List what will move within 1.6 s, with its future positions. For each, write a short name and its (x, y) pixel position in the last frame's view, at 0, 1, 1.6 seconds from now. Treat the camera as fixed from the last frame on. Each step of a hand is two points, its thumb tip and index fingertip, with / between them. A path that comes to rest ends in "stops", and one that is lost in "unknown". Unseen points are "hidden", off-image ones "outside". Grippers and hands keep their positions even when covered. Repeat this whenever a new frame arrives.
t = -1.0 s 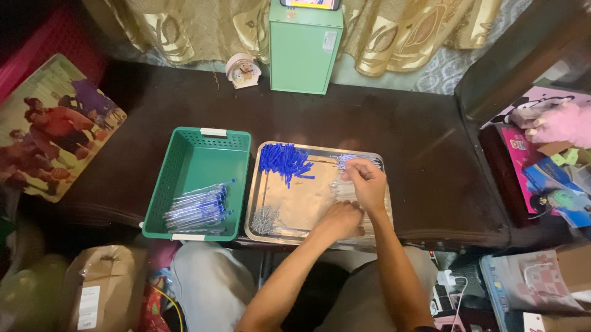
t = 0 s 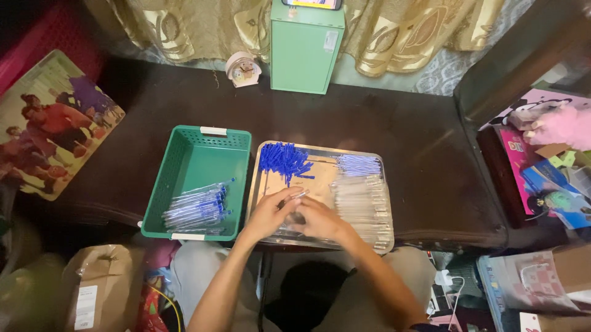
left hand: (296, 203)/(304, 191) (290, 197)/(290, 191) (290, 198)/(290, 192)
right hand: (293, 230)/(291, 213) (285, 234)/(282, 229) (284, 230)/(283, 227)

